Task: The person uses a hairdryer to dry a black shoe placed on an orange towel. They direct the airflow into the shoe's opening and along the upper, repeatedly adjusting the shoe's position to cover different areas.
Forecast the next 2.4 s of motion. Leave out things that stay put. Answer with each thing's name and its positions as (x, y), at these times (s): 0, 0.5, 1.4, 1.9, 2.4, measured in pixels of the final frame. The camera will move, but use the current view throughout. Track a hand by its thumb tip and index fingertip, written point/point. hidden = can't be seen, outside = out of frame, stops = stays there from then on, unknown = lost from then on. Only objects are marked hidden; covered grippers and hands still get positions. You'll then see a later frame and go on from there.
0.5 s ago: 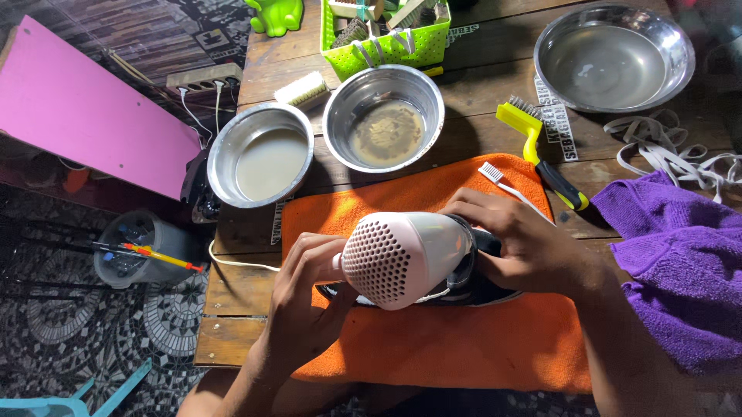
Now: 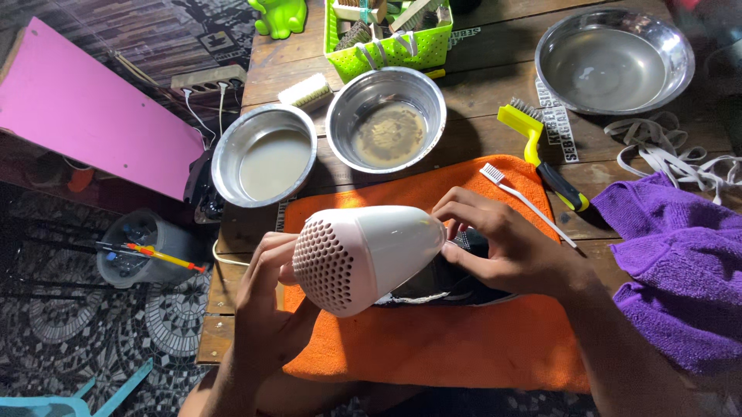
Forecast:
pale pink hairdryer: (364, 257) (370, 267) (397, 280) (409, 287) (418, 300)
black shoe: (446, 278) (445, 278) (456, 272) (462, 272) (469, 270)
left hand: (329, 280)/(311, 253) (330, 290)/(317, 256) (352, 292)/(349, 263) (359, 292)/(358, 270) (361, 297)/(366, 286)
right hand: (438, 250)/(425, 233) (424, 247)/(423, 242) (438, 224)/(432, 236) (444, 216)/(435, 236) (444, 214)/(453, 237)

